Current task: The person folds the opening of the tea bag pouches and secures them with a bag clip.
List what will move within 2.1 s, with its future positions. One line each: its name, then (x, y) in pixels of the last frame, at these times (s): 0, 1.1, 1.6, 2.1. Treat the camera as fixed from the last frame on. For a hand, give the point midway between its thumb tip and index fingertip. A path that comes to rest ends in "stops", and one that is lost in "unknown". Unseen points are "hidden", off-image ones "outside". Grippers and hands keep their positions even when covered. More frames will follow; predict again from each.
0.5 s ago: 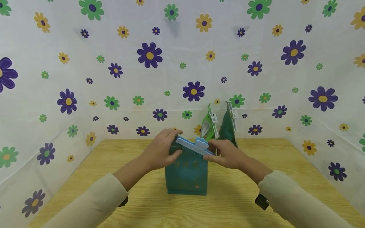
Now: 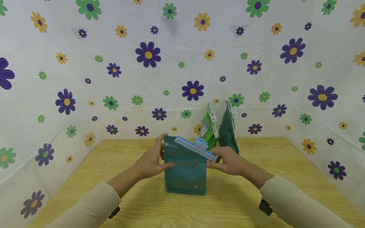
teal tea pouch: (185, 168) (188, 171) (188, 168) (191, 159)
light blue bag clip: (196, 148) (190, 152) (188, 148) (191, 140)
left hand: (166, 146) (175, 157) (177, 158) (179, 161)
right hand: (199, 160) (191, 171) (192, 171) (194, 163)

